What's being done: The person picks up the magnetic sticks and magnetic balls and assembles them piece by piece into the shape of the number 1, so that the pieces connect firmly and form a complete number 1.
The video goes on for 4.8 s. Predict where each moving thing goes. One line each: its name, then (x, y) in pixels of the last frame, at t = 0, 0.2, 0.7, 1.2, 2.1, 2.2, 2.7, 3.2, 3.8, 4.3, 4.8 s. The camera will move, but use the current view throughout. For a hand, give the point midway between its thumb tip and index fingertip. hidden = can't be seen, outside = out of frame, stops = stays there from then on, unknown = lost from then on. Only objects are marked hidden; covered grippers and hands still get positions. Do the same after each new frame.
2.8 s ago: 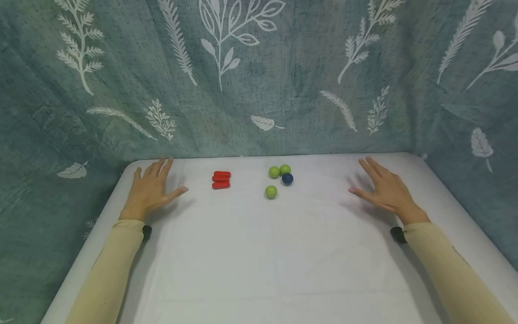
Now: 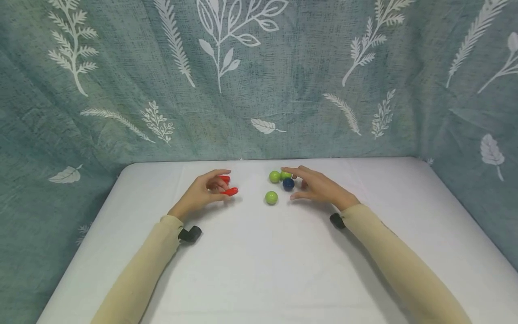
red magnetic stick: (230, 192) (230, 192) (233, 192) (238, 194) (261, 200) (263, 201) (265, 203) stops
blue magnetic ball: (288, 184) (288, 184) (288, 184) (288, 186) (280, 183) (281, 180) (277, 183) (271, 189) stops
left hand: (237, 184) (237, 184) (239, 185) (243, 187) (264, 195) (266, 196) (269, 199) stops
right hand: (292, 184) (291, 183) (289, 182) (289, 187) (285, 184) (286, 183) (282, 186) (278, 192) (274, 195) stops

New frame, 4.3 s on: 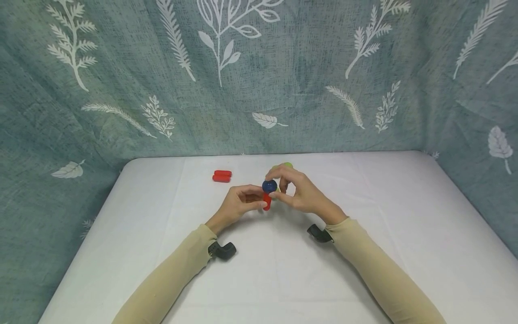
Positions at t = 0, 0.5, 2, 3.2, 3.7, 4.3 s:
red magnetic stick: (267, 202) (267, 201) (267, 201) (263, 196) (264, 196) (262, 186)
blue magnetic ball: (270, 186) (270, 186) (268, 186) (266, 182) (265, 181) (263, 171)
left hand: (272, 197) (272, 197) (272, 197) (269, 193) (269, 193) (268, 184)
right hand: (274, 188) (274, 188) (275, 186) (279, 195) (278, 199) (275, 193)

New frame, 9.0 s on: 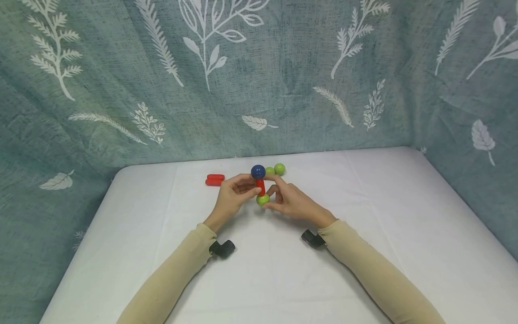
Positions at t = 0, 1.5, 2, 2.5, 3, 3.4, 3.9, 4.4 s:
right hand: (268, 191) (269, 199) stops

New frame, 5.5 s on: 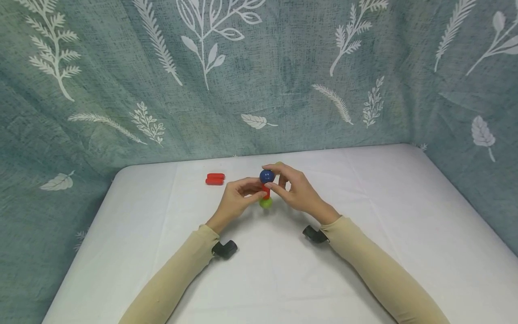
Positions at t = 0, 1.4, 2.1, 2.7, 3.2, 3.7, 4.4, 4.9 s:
red magnetic stick: (215, 182) (215, 181) (226, 183) (262, 199) (266, 202) (266, 203) (267, 206) (267, 207)
blue magnetic ball: (267, 176) (268, 174) (269, 173) (272, 167) stops
left hand: (271, 188) (218, 178) (232, 182) (268, 199) (272, 204) stops

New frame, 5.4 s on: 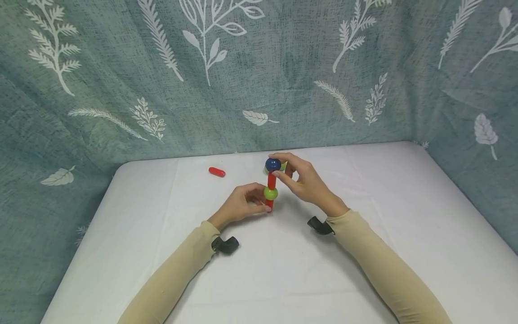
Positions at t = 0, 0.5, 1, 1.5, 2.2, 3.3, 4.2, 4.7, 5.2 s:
red magnetic stick: (272, 182) (273, 181) (275, 182) (273, 185) (272, 185) (266, 186) (262, 185) stops
red magnetic stick: (270, 205) (271, 209) (273, 215) (271, 218) (270, 219) (266, 218) (264, 215) stops
blue magnetic ball: (273, 166) (273, 164) (276, 164) (275, 166) (272, 167) (266, 170) (260, 174) stops
right hand: (279, 166) (280, 165) (281, 164) (279, 167) (279, 172) (278, 175) stops

